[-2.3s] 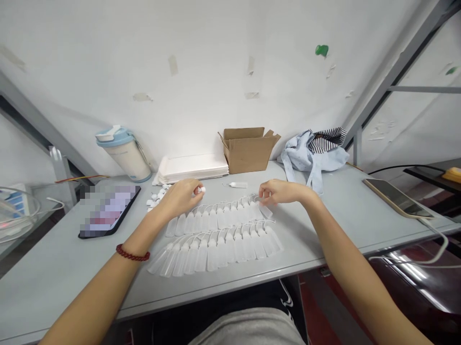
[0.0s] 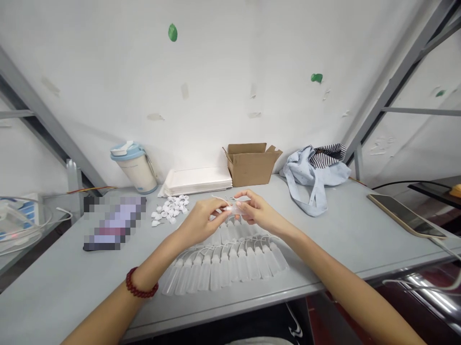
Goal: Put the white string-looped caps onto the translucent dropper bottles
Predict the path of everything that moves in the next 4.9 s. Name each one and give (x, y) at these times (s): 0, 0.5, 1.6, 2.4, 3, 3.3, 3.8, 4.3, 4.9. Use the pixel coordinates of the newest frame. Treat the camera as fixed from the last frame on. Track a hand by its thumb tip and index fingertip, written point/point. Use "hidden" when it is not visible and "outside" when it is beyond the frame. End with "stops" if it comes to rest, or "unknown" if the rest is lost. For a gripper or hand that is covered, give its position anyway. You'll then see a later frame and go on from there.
translucent dropper bottle: (237, 209) (236, 206) (237, 210) (243, 202) (244, 200) (244, 200) (244, 200) (244, 200) hidden
translucent dropper bottle: (259, 226) (259, 226) (259, 226) (259, 226) (259, 226) (259, 224) (262, 206) (238, 220) (237, 212)
small white cap: (228, 209) (228, 206) (228, 209) (236, 203) (235, 200) (235, 200) (235, 200) (235, 200) hidden
small white cap: hidden hidden hidden hidden (185, 207) (189, 204) (209, 199) (223, 211) (227, 208)
left hand: (232, 209)/(232, 217) (230, 203)/(225, 218) (231, 209)/(222, 222) (186, 196)/(184, 202) (182, 210)/(180, 215) (189, 203)/(189, 208) (210, 200)/(209, 202) (225, 211)/(226, 218) (227, 206)/(228, 210)
right hand: (235, 201)/(235, 200) (234, 203)/(240, 212) (233, 205)/(246, 217) (245, 202)/(244, 201) (257, 205)/(260, 211) (260, 222)/(272, 227) (259, 205)/(266, 209) (235, 217)/(235, 223) (234, 205)/(237, 218)

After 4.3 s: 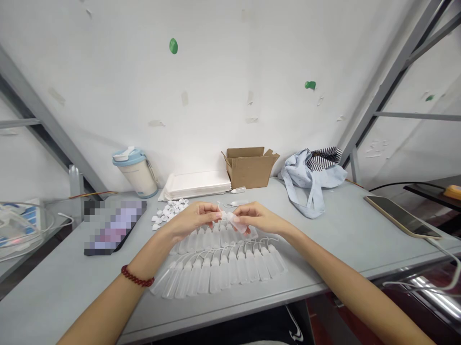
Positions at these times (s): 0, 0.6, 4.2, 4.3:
translucent dropper bottle: (237, 223) (236, 215) (223, 200) (227, 203)
small white cap: (223, 214) (227, 211) (211, 200) (217, 202)
left hand: (225, 214)/(225, 221) (226, 210)/(228, 213) (218, 200)/(217, 206) (220, 202)/(220, 207)
right hand: (234, 220)/(234, 226) (233, 209)/(236, 221) (228, 196)/(224, 185) (226, 201)/(221, 197)

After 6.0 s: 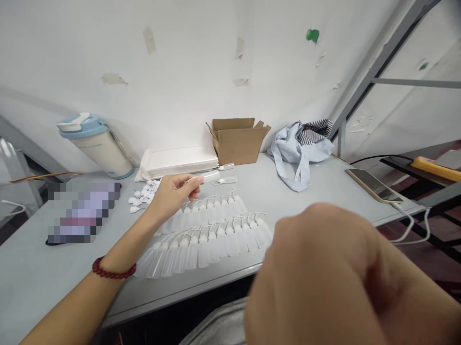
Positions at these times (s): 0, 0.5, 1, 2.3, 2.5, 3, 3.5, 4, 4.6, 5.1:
translucent dropper bottle: (210, 176) (209, 173) (208, 174) (220, 188) (218, 187) (216, 184) (219, 187) (220, 184) (221, 190) (215, 190)
small white cap: (200, 179) (198, 177) (198, 177) (211, 190) (209, 188) (206, 187) (211, 188) (209, 184) (213, 190) (212, 189)
left hand: (204, 179)/(200, 193) (203, 176)/(198, 188) (202, 176)/(199, 191) (212, 192)/(212, 198) (215, 191)/(213, 196) (210, 181)/(214, 198) (212, 189)/(206, 201) (211, 180)/(210, 199) (216, 188)/(213, 206) (211, 186)/(216, 192)

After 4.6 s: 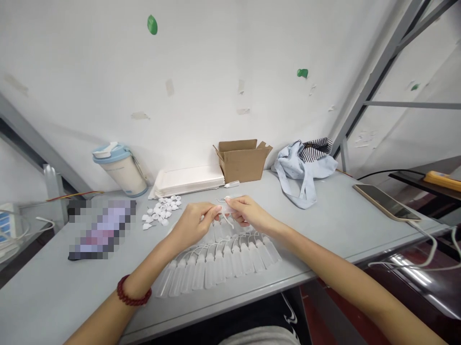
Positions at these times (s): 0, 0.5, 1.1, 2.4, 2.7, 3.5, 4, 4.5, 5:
translucent dropper bottle: (226, 208) (221, 208) (224, 207) (238, 194) (235, 196) (235, 196) (235, 196) (235, 196) hidden
translucent dropper bottle: hidden hidden hidden (246, 222) (246, 222) (249, 214) (230, 213) (227, 212) (226, 212)
small white cap: (219, 208) (218, 207) (217, 206) (228, 196) (227, 198) (227, 198) (227, 198) (227, 198) hidden
small white cap: hidden hidden hidden hidden hidden (170, 212) (211, 206) (217, 208) (217, 209)
left hand: (221, 206)/(219, 223) (217, 204)/(222, 210) (219, 206)/(216, 221) (164, 214)/(165, 211) (162, 222)/(164, 222) (163, 220)/(164, 223) (215, 208)/(216, 209) (220, 209)/(219, 212) (217, 207)/(218, 214)
right hand: (224, 198)/(238, 211) (223, 198)/(238, 211) (223, 206)/(222, 209) (238, 195)/(237, 197) (240, 209)/(250, 211) (246, 210)/(255, 213) (225, 211)/(227, 213) (223, 205)/(227, 218) (222, 203)/(224, 207)

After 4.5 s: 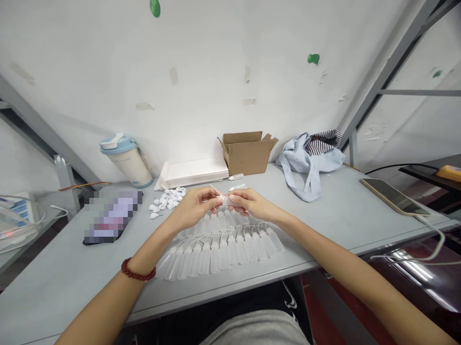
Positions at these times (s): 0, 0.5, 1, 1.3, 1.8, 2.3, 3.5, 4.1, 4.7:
translucent dropper bottle: (232, 203) (231, 203) (229, 200) (230, 201) (231, 201) (232, 196) (226, 194) (232, 195) (239, 178)
small white cap: (223, 198) (222, 200) (221, 198) (221, 199) (224, 200) (224, 196) (217, 194) (224, 196) (230, 178)
left hand: (225, 199)/(224, 203) (222, 198)/(223, 204) (224, 196)/(221, 209) (225, 201)/(224, 207) (226, 196)/(218, 213) (225, 198)/(220, 209) (220, 189)/(223, 197) (225, 198)/(224, 207) (189, 180)/(190, 179)
right hand: (228, 196)/(232, 209) (228, 193)/(229, 197) (227, 192)/(229, 197) (228, 193)/(230, 197) (226, 196)/(226, 196) (227, 194)/(227, 196) (229, 197)/(224, 193) (231, 192)/(235, 200) (239, 180)/(235, 177)

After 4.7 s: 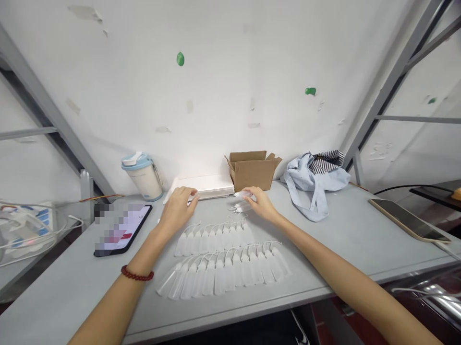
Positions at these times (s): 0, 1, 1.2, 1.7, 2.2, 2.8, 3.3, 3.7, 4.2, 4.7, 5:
translucent dropper bottle: (246, 234) (246, 234) (246, 234) (248, 234) (249, 232) (249, 217) (234, 219) (233, 216) stops
small white cap: hidden hidden (187, 211) (192, 211) (198, 210) (212, 213) (222, 210) (224, 213) (228, 216) stops
left hand: (198, 196)/(198, 194) (182, 219)/(179, 222) (184, 214)/(183, 216) (191, 212)/(191, 212) (197, 211)/(198, 211) (214, 216)/(212, 215) (227, 213)/(225, 213) (230, 217)/(229, 214) (234, 220)/(234, 219) (234, 211)/(231, 226) (233, 212)/(227, 220)
right hand: (244, 197)/(241, 194) (248, 208)/(250, 211) (246, 227)/(260, 234) (246, 232)/(245, 222) (250, 232)/(246, 229) (248, 218)/(244, 215) (236, 223)/(229, 216) (236, 219)/(229, 214) (237, 212)/(239, 210) (236, 208)/(238, 208) (236, 208)/(237, 209)

